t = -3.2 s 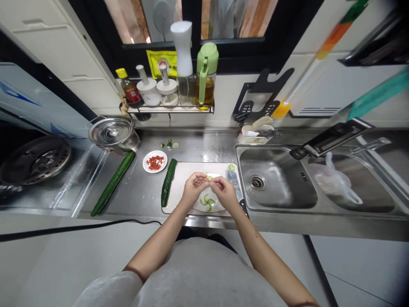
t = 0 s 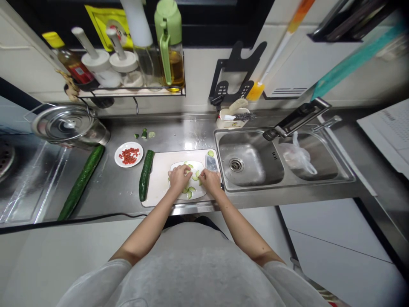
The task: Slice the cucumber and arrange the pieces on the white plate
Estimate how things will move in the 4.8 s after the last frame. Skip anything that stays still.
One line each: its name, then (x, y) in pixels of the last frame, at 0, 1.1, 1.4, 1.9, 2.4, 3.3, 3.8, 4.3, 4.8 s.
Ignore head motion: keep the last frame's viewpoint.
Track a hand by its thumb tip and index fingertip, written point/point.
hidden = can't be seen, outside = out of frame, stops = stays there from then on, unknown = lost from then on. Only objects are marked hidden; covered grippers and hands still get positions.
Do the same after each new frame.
small red chili piece: hidden hidden hidden (121, 158) (134, 159) (184, 196) (178, 187) (184, 187) hidden
left hand: (190, 172)/(189, 171) (133, 164)/(132, 163) (123, 163)/(123, 162) (124, 159)/(125, 161) (138, 156)/(140, 157) (185, 196)/(186, 197) (179, 189)/(179, 187) (182, 187)/(182, 187) (186, 187)/(185, 187)
right hand: (201, 175)/(202, 176) (210, 167)/(212, 171) (209, 168)/(211, 170) (209, 168)/(211, 171) (203, 169)/(205, 172) (187, 198)/(188, 200) (195, 188)/(196, 190) (190, 188)/(190, 191) (190, 189)/(190, 191)

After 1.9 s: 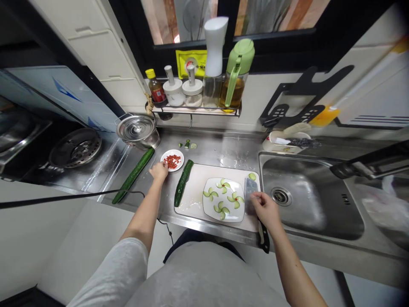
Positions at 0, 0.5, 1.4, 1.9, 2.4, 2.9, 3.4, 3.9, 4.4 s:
small red chili piece: (166, 163) (178, 168) (220, 218) (214, 206) (219, 207) hidden hidden hidden (221, 210)
left hand: (167, 165)/(167, 166) (182, 165)/(182, 166) (221, 218)/(220, 219) (214, 208)/(214, 206) (216, 206)/(216, 206) (219, 207)/(218, 207) (220, 208)/(219, 208) (219, 207)/(219, 206) (200, 186)/(200, 187)
right hand: (251, 195)/(252, 198) (244, 194)/(245, 197) (222, 221)/(223, 223) (231, 212)/(231, 215) (224, 210)/(223, 213) (224, 211)/(223, 213) (226, 210)/(225, 209) (223, 209)/(224, 210) (232, 203)/(233, 202)

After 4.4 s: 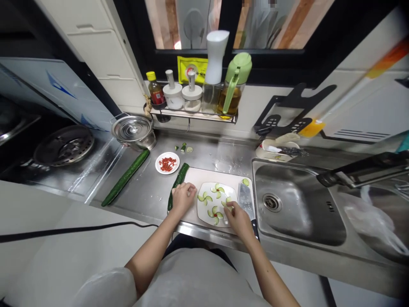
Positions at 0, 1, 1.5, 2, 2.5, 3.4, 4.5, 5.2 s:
small red chili piece: hidden hidden hidden (178, 176) (206, 213) (207, 213) (203, 198) hidden
left hand: (195, 190)/(194, 190) (162, 170)/(161, 169) (161, 167)/(161, 169) (179, 175)/(177, 174) (206, 215)/(205, 213) (206, 213)/(206, 210) (200, 196)/(199, 193) (202, 197)/(201, 193)
right hand: (226, 207)/(226, 207) (229, 208)/(228, 207) (229, 209)/(229, 208) (226, 207)/(225, 207) (209, 216)/(208, 216) (208, 214)/(208, 217) (207, 197)/(206, 201) (207, 197)/(207, 200)

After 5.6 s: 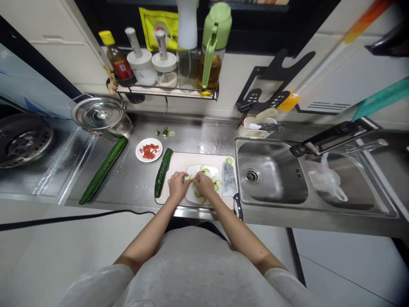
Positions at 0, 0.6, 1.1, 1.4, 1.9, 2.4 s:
left hand: (190, 180)/(188, 176) (190, 179)/(187, 176) (184, 178)/(182, 176) (183, 186)/(180, 183) (189, 194)/(186, 187) (186, 197)/(183, 188)
right hand: (196, 179)/(195, 179) (194, 179)/(195, 179) (208, 174)/(207, 174) (229, 185)/(228, 186) (222, 196)/(221, 193) (226, 197)/(229, 194)

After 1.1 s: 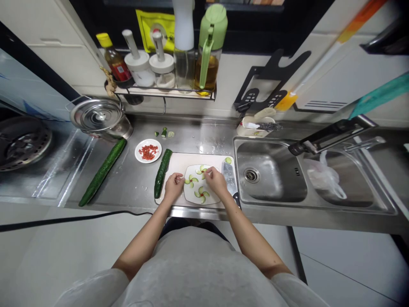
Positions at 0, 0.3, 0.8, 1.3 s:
left hand: (183, 179)/(182, 176) (183, 187)/(180, 183) (189, 194)/(186, 187) (186, 197)/(182, 189)
right hand: (207, 174)/(206, 174) (228, 185)/(228, 185) (222, 195)/(221, 193) (225, 196)/(228, 194)

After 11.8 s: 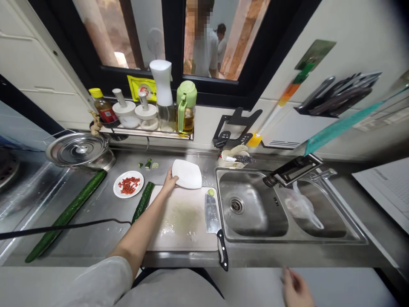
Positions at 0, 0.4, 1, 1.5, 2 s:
right hand: (254, 234)/(256, 231) (206, 179)/(206, 180) (202, 178)/(202, 176) (203, 178)/(203, 176) (204, 176)/(206, 174)

